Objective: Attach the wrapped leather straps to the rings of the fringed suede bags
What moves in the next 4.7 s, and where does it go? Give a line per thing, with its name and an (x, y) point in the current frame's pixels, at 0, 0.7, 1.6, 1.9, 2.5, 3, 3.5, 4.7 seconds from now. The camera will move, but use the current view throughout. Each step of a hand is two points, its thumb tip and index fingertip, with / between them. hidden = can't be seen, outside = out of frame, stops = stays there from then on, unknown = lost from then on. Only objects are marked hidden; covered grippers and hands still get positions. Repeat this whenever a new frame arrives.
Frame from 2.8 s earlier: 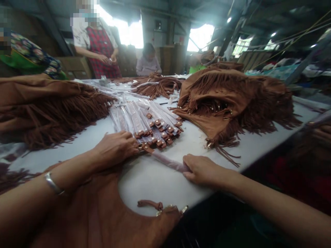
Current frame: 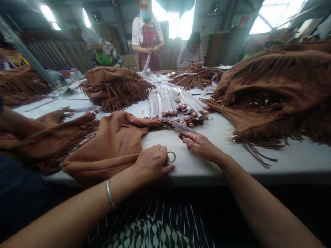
brown fringed suede bag: (111, 148) (106, 139) (107, 136) (106, 136) stops
plastic-wrapped leather strap: (185, 129) (169, 122) (166, 126) (164, 126) (162, 128) (172, 131) (175, 134) (170, 136)
left hand: (175, 164)/(165, 158) (161, 147)/(156, 149) (156, 156)/(156, 153) (155, 150)/(155, 146) (154, 152)/(152, 148) (158, 150)/(153, 146) (155, 151)/(153, 151) (154, 153)/(153, 151)
right hand: (184, 140)/(187, 146) (165, 131)/(166, 140) (154, 144)/(162, 151) (157, 140)/(159, 147) (156, 139)/(158, 147) (166, 146)/(172, 154) (162, 157)/(169, 165) (156, 154)/(165, 165)

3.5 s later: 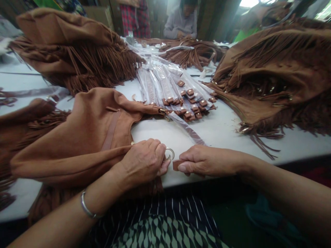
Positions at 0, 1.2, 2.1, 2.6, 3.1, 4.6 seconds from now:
plastic-wrapped leather strap: (193, 135) (188, 139) (189, 140) (199, 140) (189, 142) (204, 130)
left hand: (166, 157)/(161, 156) (164, 160)/(161, 156) (165, 160)/(158, 157) (169, 159)/(162, 159) (167, 170)/(165, 164) (147, 168)/(144, 167)
right hand: (181, 168)/(190, 177) (175, 168)/(187, 180) (174, 162)/(182, 173) (176, 165)/(185, 170) (176, 169)/(186, 176) (181, 152)/(184, 151)

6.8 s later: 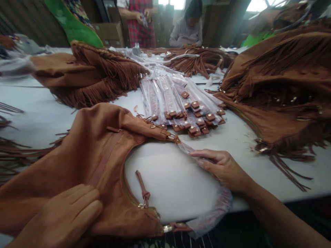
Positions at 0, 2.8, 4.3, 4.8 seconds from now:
brown fringed suede bag: (85, 172) (287, 111) (286, 54) (286, 54)
brown fringed suede bag: hidden hidden (119, 151) (127, 127)

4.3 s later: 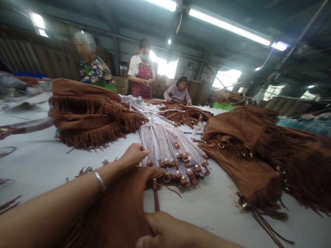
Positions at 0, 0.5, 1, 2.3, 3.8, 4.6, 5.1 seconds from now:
brown fringed suede bag: (116, 210) (127, 181) (108, 191) (108, 191) (112, 235) (114, 245) (115, 245)
plastic-wrapped leather strap: hidden (144, 144) (163, 182) (175, 205) (189, 209) (203, 210) (222, 210)
left hand: (148, 153)/(146, 156) (150, 145)/(147, 148) (165, 190)/(160, 185) (158, 180)/(152, 175) (155, 169)/(145, 167) (159, 185)/(157, 176) (171, 200)/(167, 186)
right hand: outside/(143, 242) (151, 205)/(155, 208) (164, 141)/(160, 144) (188, 227)/(195, 241) (167, 180)/(166, 187) (175, 177)/(179, 177) (177, 180)/(176, 179)

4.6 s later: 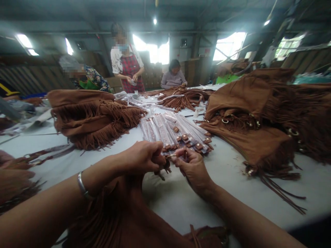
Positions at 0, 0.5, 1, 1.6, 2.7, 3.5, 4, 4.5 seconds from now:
brown fringed suede bag: (127, 217) (125, 216) (126, 202) (126, 208) (132, 210) (134, 211) (134, 214) (135, 218)
plastic-wrapped leather strap: (202, 180) (214, 176) (195, 184) (185, 187) (194, 183) (206, 189) (207, 185) (206, 193)
left hand: (158, 166)/(155, 159) (167, 175)/(164, 165) (165, 167)/(161, 167) (161, 171)/(159, 169) (165, 170)/(163, 165) (166, 169)/(162, 169) (167, 174)/(162, 173) (167, 176)/(163, 173)
right hand: (172, 156)/(176, 157) (171, 158)/(171, 157) (171, 155)/(174, 161) (163, 154)/(167, 161) (163, 156)/(169, 164) (173, 170)/(179, 179) (171, 176)/(178, 180) (168, 179)/(178, 184)

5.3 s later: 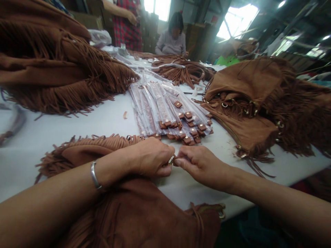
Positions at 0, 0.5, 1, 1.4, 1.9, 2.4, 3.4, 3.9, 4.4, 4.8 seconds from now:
brown fringed suede bag: (129, 205) (130, 202) (130, 207) (129, 203) (133, 204) (130, 202) (131, 210) (137, 194) (137, 205) outside
plastic-wrapped leather strap: (230, 184) (231, 185) (237, 197) (219, 192) (231, 182) (223, 172) (213, 160) (205, 154) (227, 184) (231, 171)
left hand: (167, 164)/(163, 161) (171, 157)/(164, 155) (173, 161)/(165, 157) (166, 145)/(160, 148) (170, 151)/(165, 148) (167, 153)/(163, 151) (170, 158)/(167, 157) (176, 144)/(170, 145) (175, 145)/(170, 143) (231, 169)/(206, 154)
right hand: (177, 160)/(182, 164) (177, 163)/(186, 168) (175, 162)/(183, 174) (173, 144)/(177, 152) (172, 150)/(179, 156) (171, 152)/(179, 157) (174, 158)/(178, 159) (200, 162)/(192, 146) (220, 178)/(214, 171) (217, 140)/(220, 154)

